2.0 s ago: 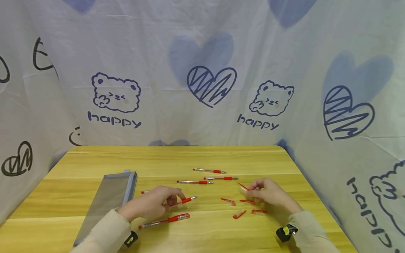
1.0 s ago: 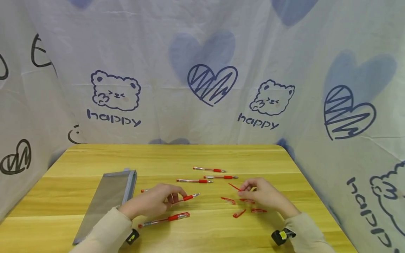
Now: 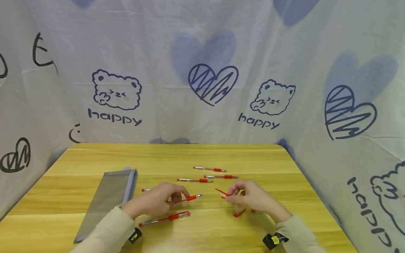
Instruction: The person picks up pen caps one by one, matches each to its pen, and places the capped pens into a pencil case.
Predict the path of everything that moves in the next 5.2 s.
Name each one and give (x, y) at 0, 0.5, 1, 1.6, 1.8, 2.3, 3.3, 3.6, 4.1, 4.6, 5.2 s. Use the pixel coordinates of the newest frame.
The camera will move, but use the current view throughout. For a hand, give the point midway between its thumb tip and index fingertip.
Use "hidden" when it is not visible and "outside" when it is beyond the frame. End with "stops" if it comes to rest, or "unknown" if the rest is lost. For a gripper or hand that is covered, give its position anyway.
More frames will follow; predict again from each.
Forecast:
red gel pen: (184, 200) (186, 201) (188, 202) (190, 205) (191, 205) (192, 205) (192, 202) (192, 201) (193, 200) stops
clear pen cap with red clip: (223, 193) (220, 197) (216, 200) stops
left hand: (181, 197) (184, 198) (187, 199) (189, 201) (189, 201) (191, 200) (194, 198) (195, 198) (194, 197) (197, 199) (197, 199)
right hand: (225, 194) (222, 197) (218, 199) (217, 199) stops

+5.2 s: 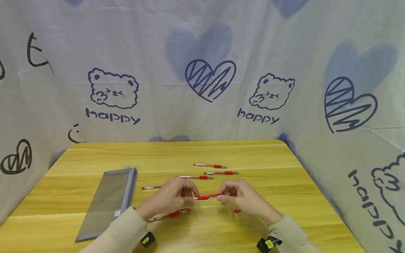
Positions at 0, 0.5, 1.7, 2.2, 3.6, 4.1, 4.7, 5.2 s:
red gel pen: (196, 199) (196, 200) (195, 203) (192, 203) (181, 201) (179, 201) (175, 203) (173, 205)
clear pen cap with red clip: (214, 197) (214, 197) (211, 198) (208, 199) (197, 198) (193, 197) (189, 200) (187, 202)
left hand: (197, 196) (197, 197) (195, 200) (193, 201) (183, 199) (179, 200) (177, 200) (175, 200)
right hand: (215, 194) (215, 195) (211, 195) (212, 193) (219, 192) (221, 191) (223, 192) (228, 192)

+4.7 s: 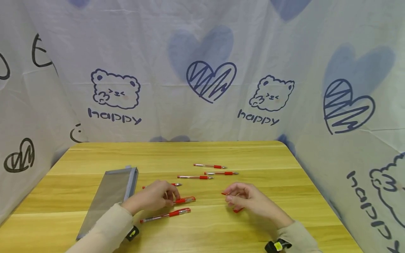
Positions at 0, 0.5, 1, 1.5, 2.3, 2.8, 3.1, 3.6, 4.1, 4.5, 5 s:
left hand: (177, 200) (175, 200) (175, 198) (175, 196) (173, 186) (172, 182) (172, 180) (173, 180) (170, 181) (170, 183) (173, 182)
right hand: (223, 191) (228, 191) (233, 191) (236, 191) (242, 192) (245, 193) (248, 193) (252, 192) stops

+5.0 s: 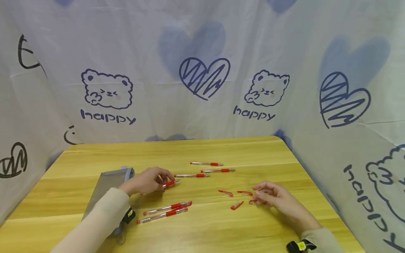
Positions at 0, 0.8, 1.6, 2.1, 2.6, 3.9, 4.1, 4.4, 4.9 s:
red gel pen: (165, 186) (172, 187) (172, 191) (173, 195) (175, 198) (186, 199) (186, 199) (189, 200) (194, 203)
clear pen cap with red clip: (255, 202) (255, 202) (255, 206) (255, 208) (253, 199) (235, 188) (232, 187) (229, 188) (221, 190)
left hand: (170, 181) (176, 184) (178, 187) (177, 189) (180, 190) (188, 192) (189, 192) (193, 193) (195, 195)
right hand: (250, 186) (251, 187) (247, 197) (246, 199) (246, 193) (236, 179) (234, 179) (231, 180) (225, 181)

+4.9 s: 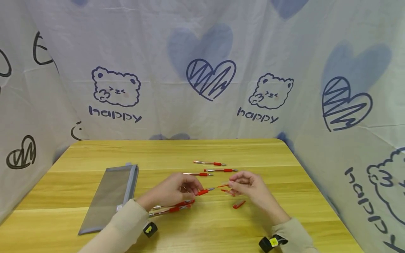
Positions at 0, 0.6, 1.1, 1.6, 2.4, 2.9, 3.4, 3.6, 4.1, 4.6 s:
clear pen cap with red clip: (223, 186) (218, 188) stops
left hand: (197, 192) (200, 192) (199, 192) (199, 191) (201, 194) (203, 194) stops
right hand: (227, 179) (222, 181) (222, 181) (220, 182) (217, 183) stops

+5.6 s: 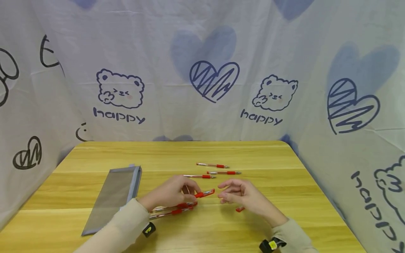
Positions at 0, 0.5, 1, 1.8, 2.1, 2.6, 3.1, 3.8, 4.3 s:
red gel pen: (196, 196) (184, 191) (179, 193) (178, 195) (178, 195) (178, 196) (173, 198) stops
clear pen cap with red clip: (209, 193) (196, 187) (191, 191) (189, 193) (189, 192) (189, 195) stops
left hand: (198, 194) (187, 188) (181, 191) (180, 193) (180, 192) (180, 193) (181, 189) (188, 178) (192, 173)
right hand: (219, 186) (227, 185) (232, 186) (238, 186) (240, 185) (241, 184) (242, 185) (245, 184) (252, 182)

